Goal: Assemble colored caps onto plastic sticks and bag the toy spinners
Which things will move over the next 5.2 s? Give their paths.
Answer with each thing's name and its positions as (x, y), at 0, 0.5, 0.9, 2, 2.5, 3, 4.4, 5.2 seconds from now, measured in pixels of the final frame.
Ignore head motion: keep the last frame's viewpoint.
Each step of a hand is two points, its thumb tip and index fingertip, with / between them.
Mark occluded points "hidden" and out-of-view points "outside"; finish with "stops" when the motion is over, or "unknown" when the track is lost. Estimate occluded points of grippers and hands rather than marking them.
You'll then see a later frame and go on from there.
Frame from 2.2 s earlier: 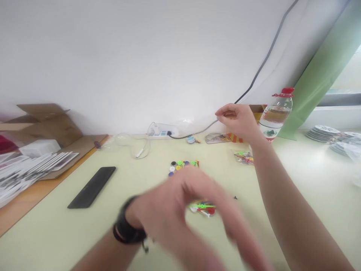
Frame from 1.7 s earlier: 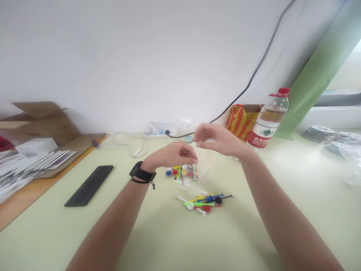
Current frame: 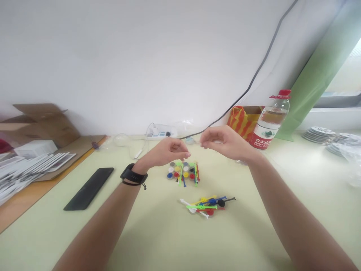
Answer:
clear plastic bag: (195, 153) (188, 163) (190, 165) (187, 161) (184, 166) (189, 151) stops
left hand: (191, 155)/(187, 158) (196, 154)/(196, 163) (196, 164)/(205, 156) (183, 173)/(198, 149) (179, 182)/(197, 153) (183, 151)/(180, 149) (186, 155)/(185, 156) (181, 145)/(178, 148)
right hand: (203, 146)/(200, 147) (199, 172)/(183, 161) (205, 193)/(184, 177) (206, 179)/(187, 166) (236, 206)/(187, 166) (236, 173)/(200, 146) (253, 154)/(207, 136) (239, 163)/(202, 143)

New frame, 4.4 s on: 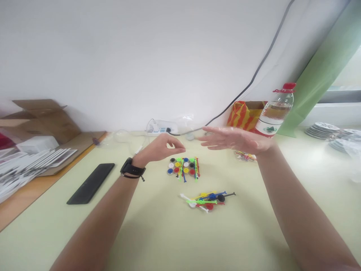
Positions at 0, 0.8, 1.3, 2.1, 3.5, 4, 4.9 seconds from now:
clear plastic bag: (192, 147) (189, 146) (188, 141) (187, 162) (184, 155) stops
white toy spinner: (192, 203) (192, 203) (192, 203) (192, 203) (199, 180) (209, 127) (171, 161)
left hand: (186, 150)/(185, 152) (181, 141)/(178, 143) (172, 140)/(168, 142) (192, 157)/(207, 142) (179, 161)/(184, 143) (182, 158)/(192, 144) (179, 155)/(188, 145)
right hand: (255, 149)/(208, 131) (240, 159)/(203, 138) (215, 134)/(208, 130) (202, 139)/(196, 141) (200, 172)/(197, 175) (217, 125)/(217, 122) (213, 204)/(211, 195)

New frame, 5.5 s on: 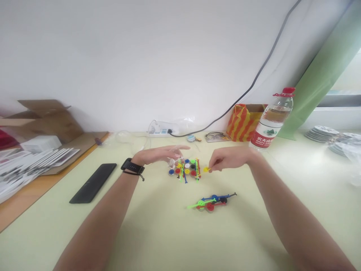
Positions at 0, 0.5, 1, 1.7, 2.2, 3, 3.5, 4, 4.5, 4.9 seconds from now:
clear plastic bag: (183, 155) (184, 156) (185, 156) (186, 157) (188, 159) (188, 156) (189, 155) (189, 158) (185, 162) (197, 154)
yellow toy spinner: (206, 170) (203, 138) (189, 148) (188, 157) (187, 160) (184, 157) (186, 157) (187, 153) (188, 149) (189, 146)
blue toy spinner: (215, 198) (215, 198) (215, 198) (215, 198) (215, 198) (216, 159) (211, 133) (192, 149) stops
right hand: (215, 174)/(214, 177) (211, 139)/(206, 139) (200, 144)/(197, 144) (199, 149)/(192, 154) (226, 198)/(220, 190) (220, 158)/(217, 160) (219, 128)/(216, 128) (200, 143)/(197, 145) (203, 150)/(200, 153) (224, 125)/(216, 125)

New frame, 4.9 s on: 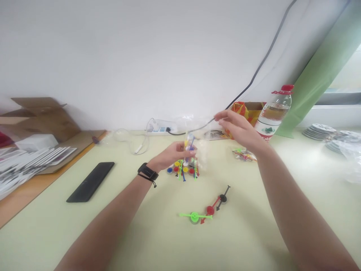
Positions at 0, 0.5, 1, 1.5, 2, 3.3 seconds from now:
clear plastic bag: (195, 152) (205, 176) (203, 175) (200, 175) hidden (197, 175)
yellow toy spinner: (187, 144) (199, 182) (195, 179) (196, 182) hidden (192, 183)
blue toy spinner: (190, 148) (204, 189) (201, 185) (200, 186) hidden (199, 185)
black toy spinner: (223, 198) (221, 202) (231, 174) (207, 154) hidden (197, 182)
red toy spinner: (210, 210) (210, 210) (210, 210) (210, 210) (210, 210) (208, 161)
left hand: (195, 154)/(197, 151) (206, 191)/(204, 182) (204, 190)/(202, 179) (203, 188)/(201, 180) unknown
right hand: (223, 122)/(215, 123) (233, 200)/(228, 198) (241, 167)/(237, 169) (215, 143)/(209, 143) (208, 153)/(207, 153) (223, 154)/(219, 155)

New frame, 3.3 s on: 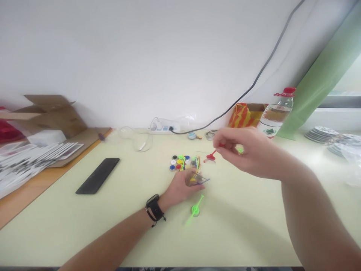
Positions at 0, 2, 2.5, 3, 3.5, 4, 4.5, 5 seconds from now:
clear plastic bag: (199, 172) (197, 172) (194, 174) (197, 173) (199, 173) (199, 173) (202, 166) (202, 167)
yellow toy spinner: (194, 179) (193, 176) (194, 176) (194, 176) (195, 176) (194, 178) (195, 170) (196, 170)
red toy spinner: (210, 157) (201, 173) (202, 176) (203, 179) (204, 181) (204, 180) (208, 172) (208, 174)
green toy spinner: (195, 210) (195, 210) (195, 214) (187, 193) (200, 156) (201, 158) (211, 145) (213, 145)
left hand: (207, 187)/(205, 178) (205, 181)/(204, 176) (205, 182)/(204, 178) (203, 182)/(201, 181) (208, 185)/(205, 180) (208, 184)/(207, 181) (203, 180)/(201, 173) (203, 182)/(199, 175)
right hand: (224, 152)/(221, 153) (207, 166)/(204, 171) (207, 211)/(200, 216) (197, 189)/(195, 198) (206, 152)/(203, 158) (201, 154)/(201, 156) (210, 141)/(216, 144) (217, 142)/(224, 143)

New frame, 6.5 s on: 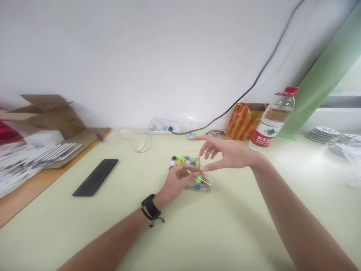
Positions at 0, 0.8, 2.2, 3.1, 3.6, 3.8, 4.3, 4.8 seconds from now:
clear plastic bag: (199, 176) (200, 183) (198, 186) (199, 186) (198, 181) stops
blue toy spinner: (197, 187) (198, 194) (196, 200) (199, 199) (198, 193) (197, 193) (198, 190) (198, 189)
red toy spinner: (205, 183) (207, 190) (205, 192) (207, 192) (206, 187) (206, 186) (207, 184) (207, 183)
left hand: (199, 174)/(199, 171) (196, 174)/(196, 173) (191, 170)/(191, 165) (192, 169)/(193, 167) (189, 166)/(190, 165) (191, 168)/(192, 161) (188, 166)/(189, 165) (191, 168)/(190, 167)
right hand: (206, 172)/(194, 142) (214, 163)/(212, 165) (205, 171)/(206, 173) (206, 169)/(205, 172) (209, 167)/(205, 166) (207, 168)/(205, 164) (210, 166)/(206, 165) (207, 167)/(206, 168)

